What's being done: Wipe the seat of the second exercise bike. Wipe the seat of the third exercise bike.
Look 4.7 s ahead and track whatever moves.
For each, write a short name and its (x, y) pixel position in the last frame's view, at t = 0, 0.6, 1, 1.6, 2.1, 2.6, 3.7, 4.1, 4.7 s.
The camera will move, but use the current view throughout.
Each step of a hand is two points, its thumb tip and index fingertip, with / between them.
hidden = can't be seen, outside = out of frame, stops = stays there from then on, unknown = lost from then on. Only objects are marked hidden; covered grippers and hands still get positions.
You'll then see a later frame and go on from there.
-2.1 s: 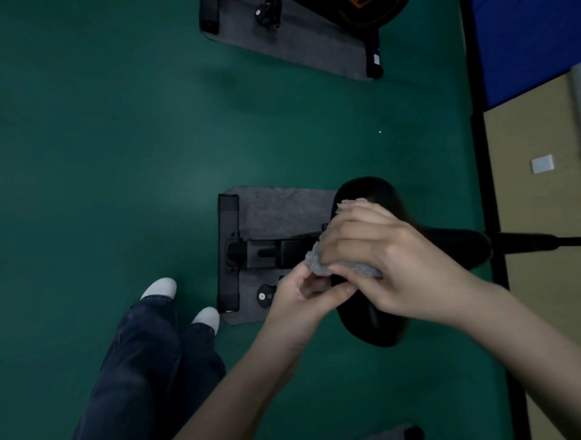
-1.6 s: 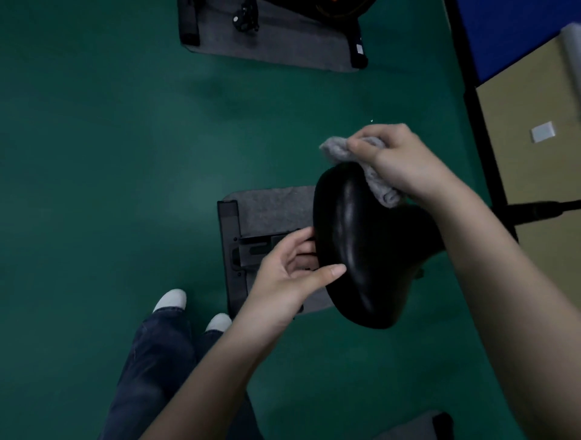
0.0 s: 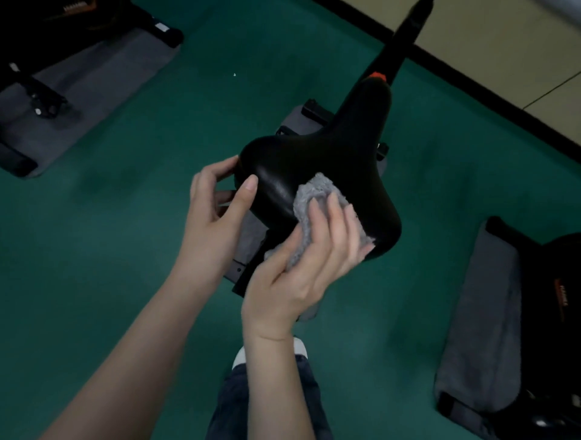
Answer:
gray towel: (314, 209) (442, 255) outside outside hidden hidden outside outside outside
left hand: (251, 177)/(243, 160) (274, 203)/(265, 170) (438, 316)/(425, 259) outside outside outside outside outside outside
right hand: (281, 226)/(287, 205) (461, 248)/(454, 227) outside outside unknown

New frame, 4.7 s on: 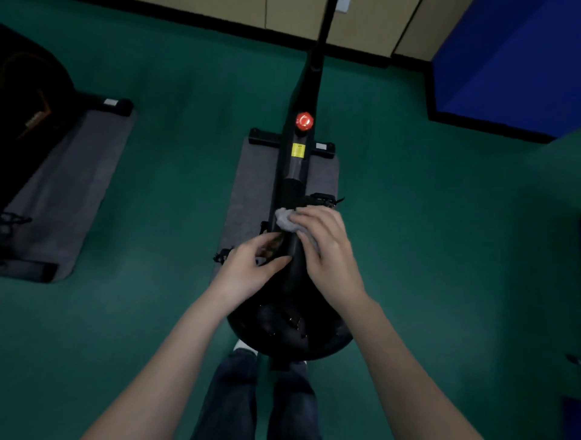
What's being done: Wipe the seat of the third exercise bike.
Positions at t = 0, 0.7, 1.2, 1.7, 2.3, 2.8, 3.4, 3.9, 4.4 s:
gray towel: (287, 220) (328, 250) (275, 250) (276, 230) (329, 231) (349, 280) (350, 311) (346, 323) (338, 322)
left hand: (290, 259)/(285, 235) (290, 260)/(287, 238) (254, 272)/(263, 264) (251, 270)/(261, 265) (250, 271)/(260, 265) (249, 272)/(260, 268) (247, 289)/(257, 271) (265, 367)/(251, 272) (268, 362)/(250, 275)
right hand: (303, 232)/(295, 218) (328, 233)/(318, 237) (286, 250)/(279, 247) (261, 239)/(269, 239) (328, 213)/(322, 227) (338, 265)/(335, 280) (355, 311)/(351, 293) (350, 322)/(353, 302) (340, 326)/(344, 308)

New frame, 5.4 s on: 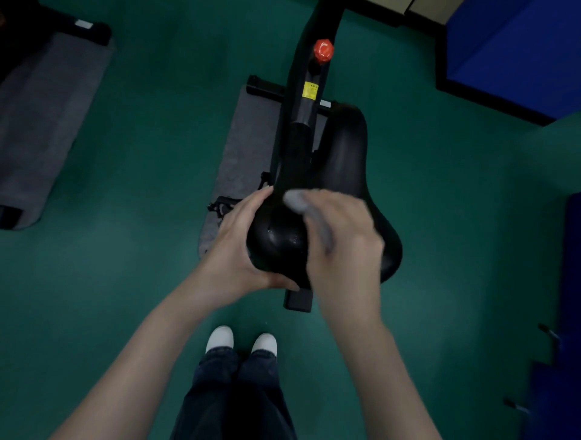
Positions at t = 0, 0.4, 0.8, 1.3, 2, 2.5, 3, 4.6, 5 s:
gray towel: (310, 214) (354, 198) (297, 231) (278, 243) (289, 274) (252, 247) (247, 254) hidden (309, 280)
left hand: (305, 287)/(275, 186) (307, 292)/(271, 185) (303, 288)/(256, 196) (304, 285)/(251, 226) (360, 291)/(305, 260) (359, 287)/(302, 263) (357, 291)/(301, 257) (274, 278)/(249, 213) (262, 267)/(250, 215)
right hand: (318, 217)/(304, 197) (345, 201)/(346, 181) (301, 236)/(288, 219) (283, 257)/(266, 244) (299, 285)/(287, 282) (239, 262)/(240, 262) (230, 269)/(240, 269) unknown

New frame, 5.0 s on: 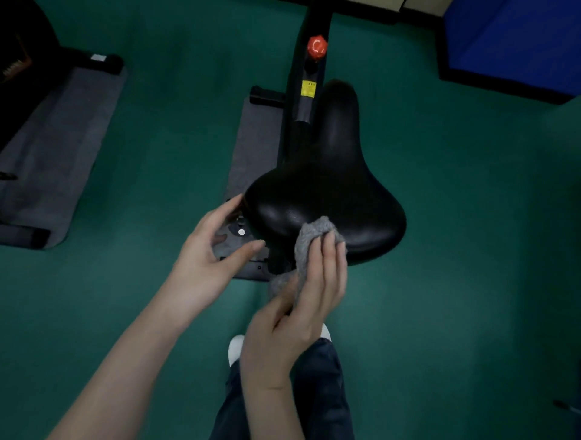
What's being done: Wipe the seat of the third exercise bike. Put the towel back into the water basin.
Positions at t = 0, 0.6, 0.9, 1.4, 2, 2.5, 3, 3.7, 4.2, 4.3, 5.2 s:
gray towel: (309, 249) (550, 233) outside outside outside outside outside outside outside outside outside
left hand: (262, 242)/(248, 193) (347, 221)/(362, 185) outside outside outside outside outside outside outside outside outside
right hand: (302, 280)/(323, 243) (558, 231)/(580, 182) outside outside outside outside outside outside outside outside outside

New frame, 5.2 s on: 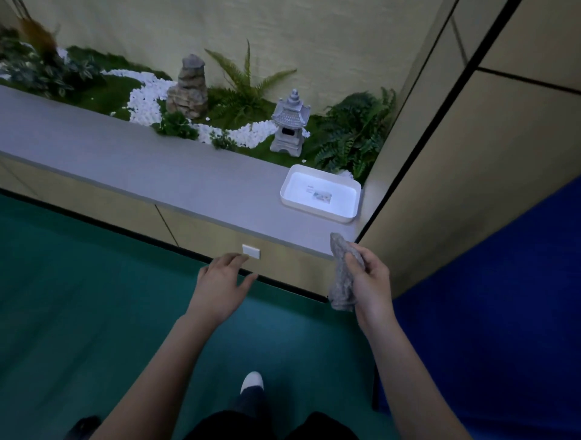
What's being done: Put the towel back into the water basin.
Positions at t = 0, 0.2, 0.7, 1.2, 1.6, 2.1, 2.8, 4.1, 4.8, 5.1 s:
gray towel: (342, 272) (328, 242) (322, 182) (337, 145) (342, 126) (322, 98) (319, 106) (331, 112) (334, 110) (333, 123)
left hand: (254, 271)/(247, 253) (245, 243)/(239, 228) (253, 189)/(245, 182) (286, 150)/(279, 146) (306, 132)/(303, 133) (321, 93)/(330, 111) (317, 94)/(319, 98) (322, 98)/(322, 103) (320, 95)/(332, 116) (327, 110)/(334, 121)
right hand: (347, 252)/(343, 245) (332, 224)/(329, 216) (324, 169)/(321, 163) (343, 134)/(337, 129) (350, 116)/(345, 111) (330, 89)/(325, 88) (334, 99)/(329, 98) (348, 105)/(343, 105) (347, 99)/(344, 96) (347, 110)/(344, 107)

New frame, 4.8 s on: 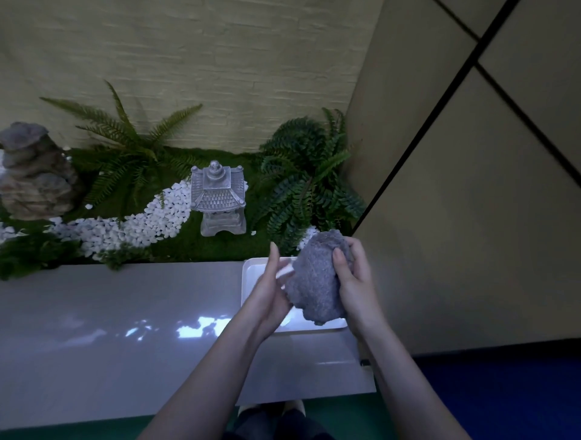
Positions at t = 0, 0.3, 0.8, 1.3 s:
gray towel: (318, 277) (315, 281) (300, 281) (296, 293)
left hand: (280, 244)/(306, 259) (297, 257)/(309, 262) (286, 261)/(283, 272) (283, 274)/(284, 280)
right hand: (332, 248)/(326, 245) (333, 252)/(327, 253) (320, 262)/(320, 267) (308, 278)/(308, 279)

